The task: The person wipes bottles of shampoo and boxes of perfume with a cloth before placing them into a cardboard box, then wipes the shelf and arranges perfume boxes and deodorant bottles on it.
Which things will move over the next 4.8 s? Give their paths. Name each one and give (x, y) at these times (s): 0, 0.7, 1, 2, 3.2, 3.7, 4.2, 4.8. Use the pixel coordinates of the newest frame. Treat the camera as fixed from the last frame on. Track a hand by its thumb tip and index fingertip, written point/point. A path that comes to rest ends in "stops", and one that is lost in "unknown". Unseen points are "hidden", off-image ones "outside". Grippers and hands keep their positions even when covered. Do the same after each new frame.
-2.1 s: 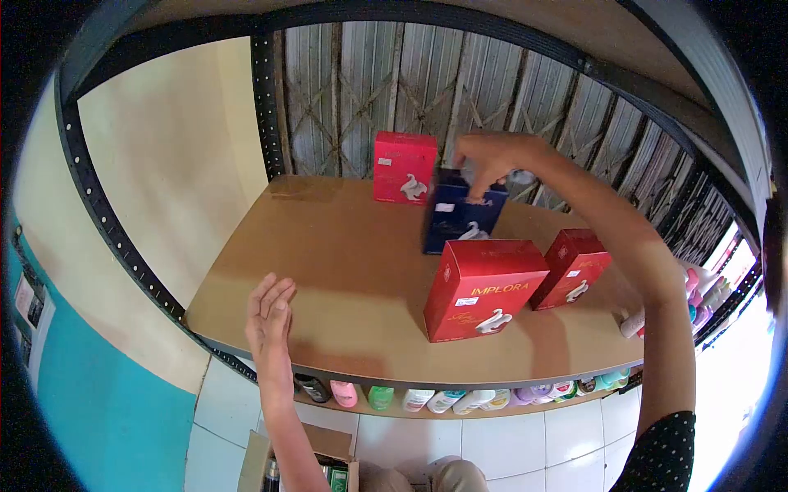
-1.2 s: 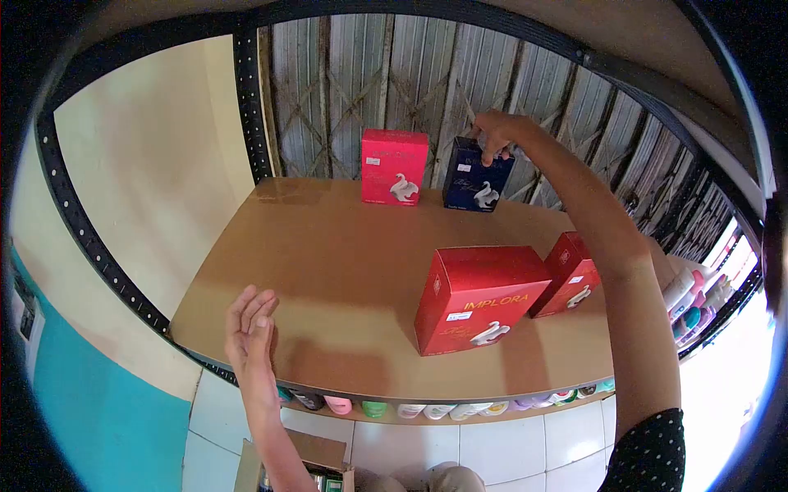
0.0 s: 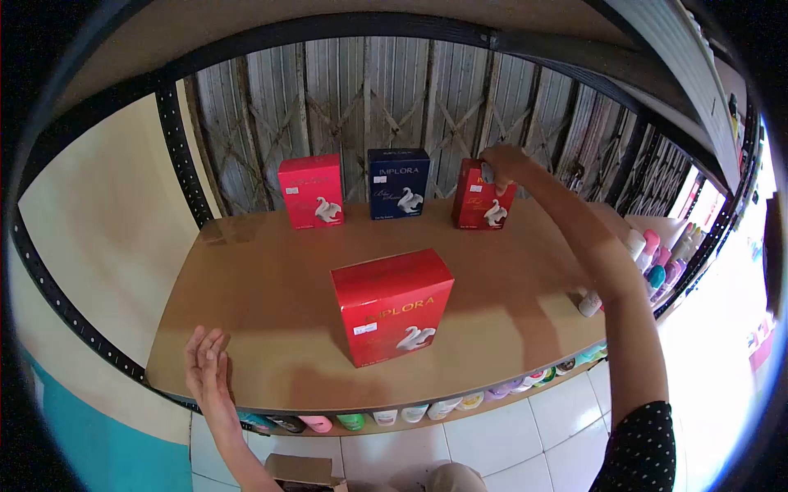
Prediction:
red Implora perfume box: (392, 307) (392, 307) (392, 307) (535, 201) (544, 197) stops
grey cloth: (489, 172) (486, 157) (398, 239) (574, 180) hidden (366, 489) outside (531, 463)
left hand: (208, 349)/(200, 329) (208, 350)/(198, 327) (207, 347)/(200, 328) (206, 350)/(199, 327) (216, 372)/(195, 352) outside outside outside
right hand: (499, 197)/(484, 164) (498, 179)/(486, 143) (423, 275)/(395, 220) (541, 173)/(541, 168) (521, 151)/(517, 127) outside/(361, 487) outside (520, 469)/(530, 465)

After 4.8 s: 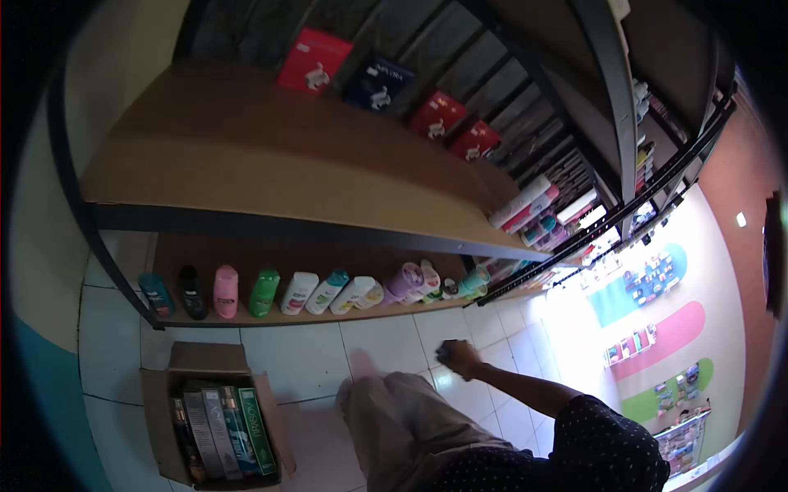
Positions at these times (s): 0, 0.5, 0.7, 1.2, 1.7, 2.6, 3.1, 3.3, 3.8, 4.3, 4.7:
grey cloth: (443, 353) (500, 353) (561, 254) (566, 248) (447, 337) (441, 347) (556, 232) (562, 252) (463, 344) (483, 337) (561, 236)
white spray can: (518, 202) (518, 202) (518, 202) (537, 212) (417, 335) stops
Posh spray can with pink cap: (531, 209) (531, 209) (531, 209) (551, 236) (440, 332) (430, 337) stops
teal-capped bottle: (539, 230) (539, 230) (539, 230) (539, 230) (539, 230) (539, 230) (541, 227) (544, 238) (440, 348) (461, 341) (458, 342)
dark purple-capped bottle: (554, 233) (554, 233) (554, 233) (554, 233) (554, 233) (554, 233) (552, 236) (557, 246) (452, 346) (464, 343) (459, 344)
left hand: (269, 461)/(264, 476) (322, 428)/(298, 429) (444, 345)/(422, 333) (544, 228)/(542, 206) (426, 335)/(420, 326) (412, 358)/(393, 345) (549, 233)/(555, 215) (556, 252)/(559, 237) (451, 347)/(453, 335) (477, 346)/(479, 322) (549, 224)/(549, 202)
right hand: (435, 358)/(440, 356) (497, 352)/(497, 350) (553, 251)/(566, 232) (555, 246)/(570, 224) (443, 337)/(446, 323) (437, 349)/(438, 326) (554, 234)/(565, 223) (555, 251)/(566, 240) (461, 345)/(465, 335) (479, 336)/(484, 322) (559, 239)/(570, 227)

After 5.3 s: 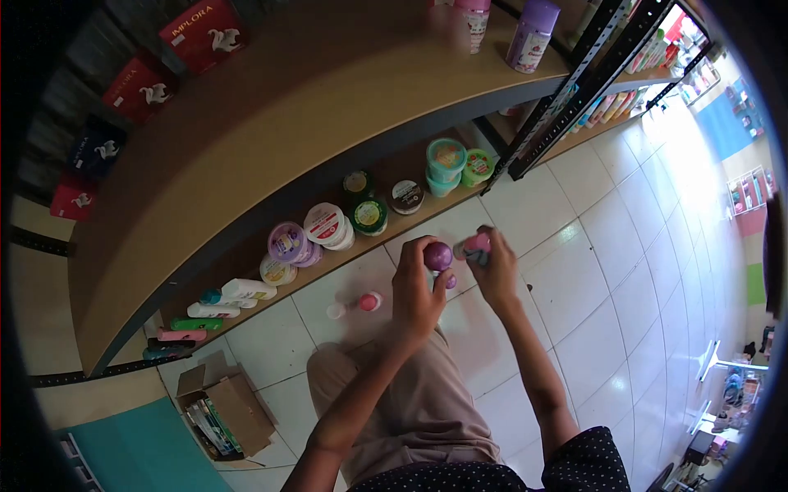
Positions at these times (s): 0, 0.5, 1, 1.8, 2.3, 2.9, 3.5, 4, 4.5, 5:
grey cloth: (477, 257) (471, 286) (579, 122) (539, 200) (461, 258) (555, 121) (592, 203) (497, 307) (464, 368) (335, 370)
dark purple-capped bottle: (437, 257) (418, 277) hidden hidden hidden hidden (415, 279) stops
pink-capped bottle: (473, 246) (467, 279) stops
pink-capped bottle: (470, 22) (470, 22) (470, 22) (485, 154) (425, 245) (422, 251) (419, 258) stops
pink-capped bottle: (441, 10) (441, 10) (441, 10) (441, 10) (441, 10) (441, 10) (563, 177) (497, 300) (495, 305) (493, 310)
lavender-capped bottle: (532, 36) (532, 36) (532, 36) (526, 181) (458, 257) stops
left hand: (449, 270)/(433, 241) (420, 281)/(410, 257) (476, 222)/(461, 199) (505, 169)/(491, 120) (433, 258)/(430, 241) (438, 258)/(425, 237) (464, 402)/(473, 373) (458, 491)/(458, 479) (449, 383)/(436, 358) (316, 365)/(302, 330)
right hand: (472, 257)/(483, 231) (468, 288)/(473, 271) (549, 110)/(574, 76) (510, 196)/(530, 165) (462, 265)/(462, 248) (502, 119)/(518, 92) (565, 184)/(591, 162) (491, 307)/(502, 296) (486, 316)/(452, 308) (356, 423)/(353, 375)

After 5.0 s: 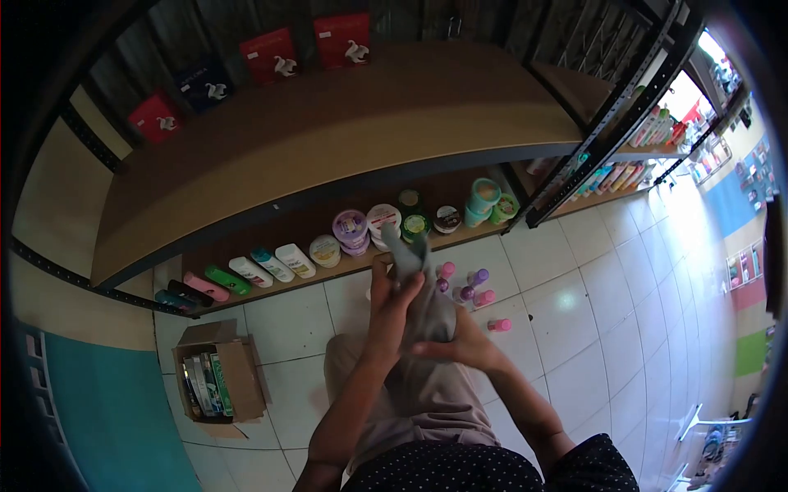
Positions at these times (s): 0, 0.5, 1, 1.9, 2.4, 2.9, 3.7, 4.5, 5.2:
grey cloth: (419, 283) (417, 261) (417, 277) (392, 129) (435, 81) (376, 99) (187, 139) (102, 224) (112, 208)
left hand: (412, 271)/(400, 252) (420, 292)/(403, 274) (415, 250)/(407, 245) (312, 361)/(285, 374) (316, 370)/(293, 392) (317, 370)/(297, 391) (304, 371)/(288, 389) (291, 364)/(278, 379) (292, 366)/(281, 379)
right hand: (422, 332)/(425, 296) (436, 276)/(431, 277) (446, 251)/(436, 249) (363, 142)/(379, 114) (400, 85)/(411, 76) (361, 123)/(361, 107) (188, 160)/(184, 146) (98, 248)/(98, 235) (104, 231)/(106, 223)

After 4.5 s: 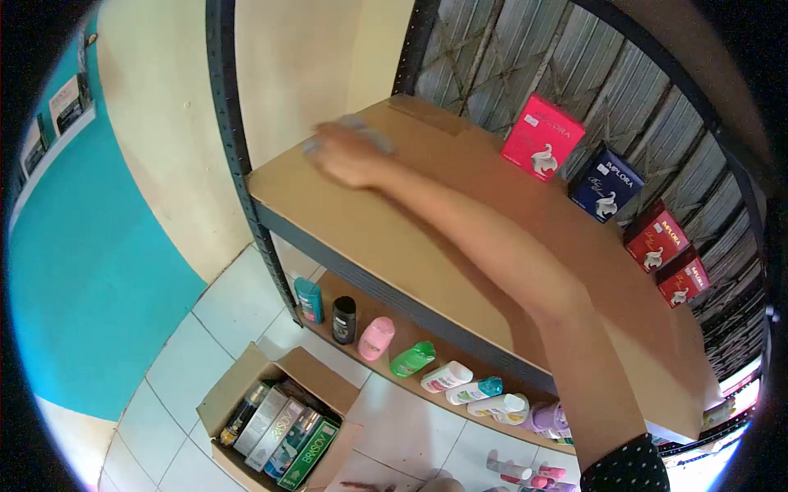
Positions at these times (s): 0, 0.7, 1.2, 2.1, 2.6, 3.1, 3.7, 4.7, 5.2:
grey cloth: (353, 135) (379, 135) (603, 321) (701, 429) hidden (716, 435) (676, 444) (637, 425) (642, 424)
open cardboard box of products: (278, 428) (278, 428) (278, 428) (278, 428) (278, 428) (278, 428) (278, 428) (296, 439) (333, 469)
left hand: (375, 463)/(342, 461) (375, 465)/(346, 464) (390, 475)/(364, 467) (455, 491)/(439, 477) (458, 487)/(434, 477) (466, 490)/(446, 479) (456, 488)/(439, 477) (325, 476)/(320, 472) outside
right hand: (316, 154)/(323, 134) (340, 144)/(343, 136) (576, 361)/(576, 311) (695, 430)/(698, 424) unknown

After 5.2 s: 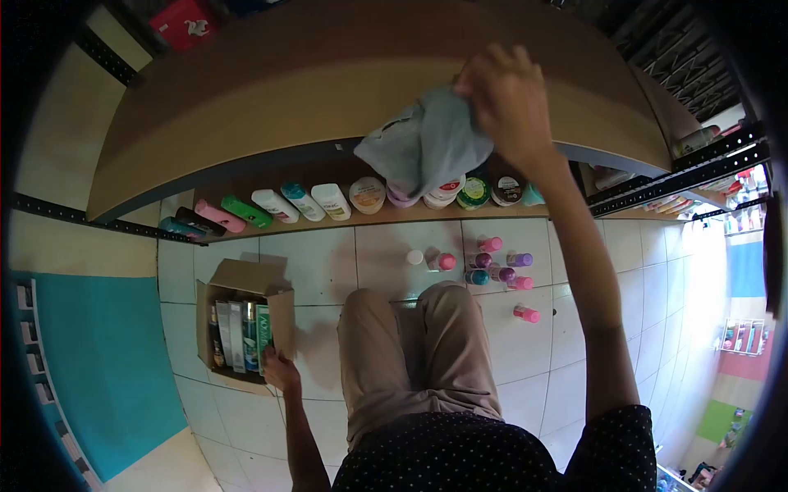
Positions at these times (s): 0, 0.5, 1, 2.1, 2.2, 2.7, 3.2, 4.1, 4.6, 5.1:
grey cloth: (425, 141) (395, 67) (446, 73) (401, 270) (401, 269) hidden hidden hidden hidden hidden
white spray can: (414, 257) (414, 257) (414, 257) (414, 257) (414, 257) (415, 258) (415, 259) (419, 268) (508, 37) (480, 30)
Posh spray can with pink cap: (442, 262) (442, 262) (442, 262) (443, 262) (444, 263) (445, 264) (527, 123) (384, 12) (384, 12) (388, 21)
left hand: (280, 355)/(273, 353) (348, 306)/(324, 283) (425, 274)/(415, 239) (409, 273)/(388, 253) (407, 274)/(390, 252) (415, 270)/(403, 241) (418, 268)/(410, 251) (430, 277)/(417, 252) (412, 69)/(348, 12) (408, 82)/(374, 34)
right hand: (476, 79)/(477, 79) (395, 74)/(429, 42) (474, 96)/(473, 79) (441, 274)/(444, 248) (440, 275)/(444, 248) (443, 277)/(444, 254) (528, 136)/(571, 72) (465, 183)/(493, 70) (501, 62)/(505, 32) (467, 74)/(476, 44)

